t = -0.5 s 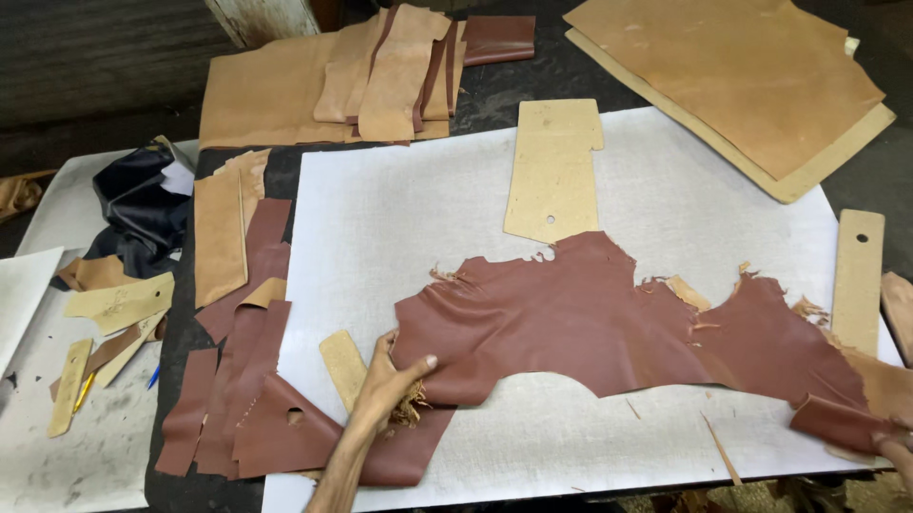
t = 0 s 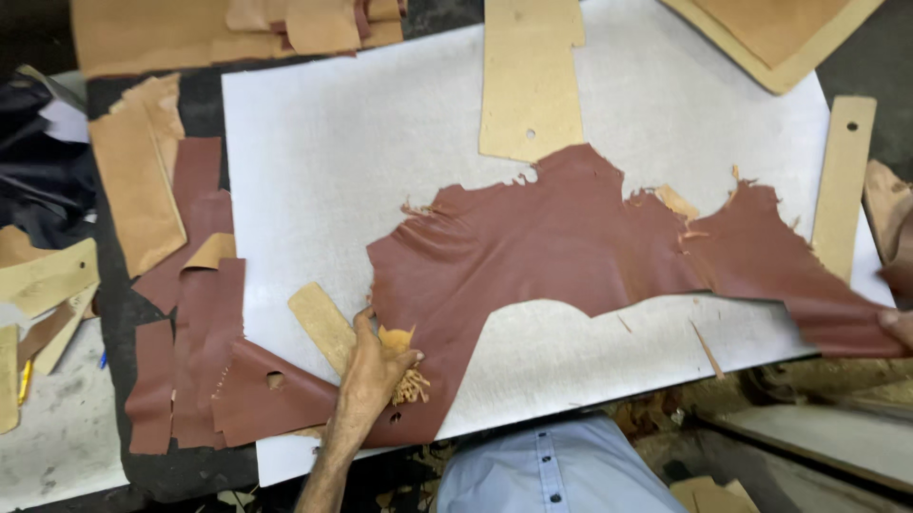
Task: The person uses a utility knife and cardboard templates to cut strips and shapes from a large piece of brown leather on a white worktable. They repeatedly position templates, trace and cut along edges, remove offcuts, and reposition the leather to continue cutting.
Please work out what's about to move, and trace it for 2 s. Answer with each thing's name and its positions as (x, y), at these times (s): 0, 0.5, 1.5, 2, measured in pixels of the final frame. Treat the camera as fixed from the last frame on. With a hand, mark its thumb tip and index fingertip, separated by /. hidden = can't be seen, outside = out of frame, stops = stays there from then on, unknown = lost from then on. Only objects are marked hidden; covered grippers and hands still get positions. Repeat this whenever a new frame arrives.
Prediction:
large brown leather piece: (578, 249) (595, 244) (567, 256) (563, 259)
green utility knife: hidden outside (723, 284) (667, 274)
left hand: (416, 354)/(370, 311) (538, 281)/(484, 221) (475, 254)/(411, 221) (412, 219)/(374, 195)
right hand: (830, 285)/(842, 303) outside (702, 274)/(712, 252) (650, 269)/(655, 241)

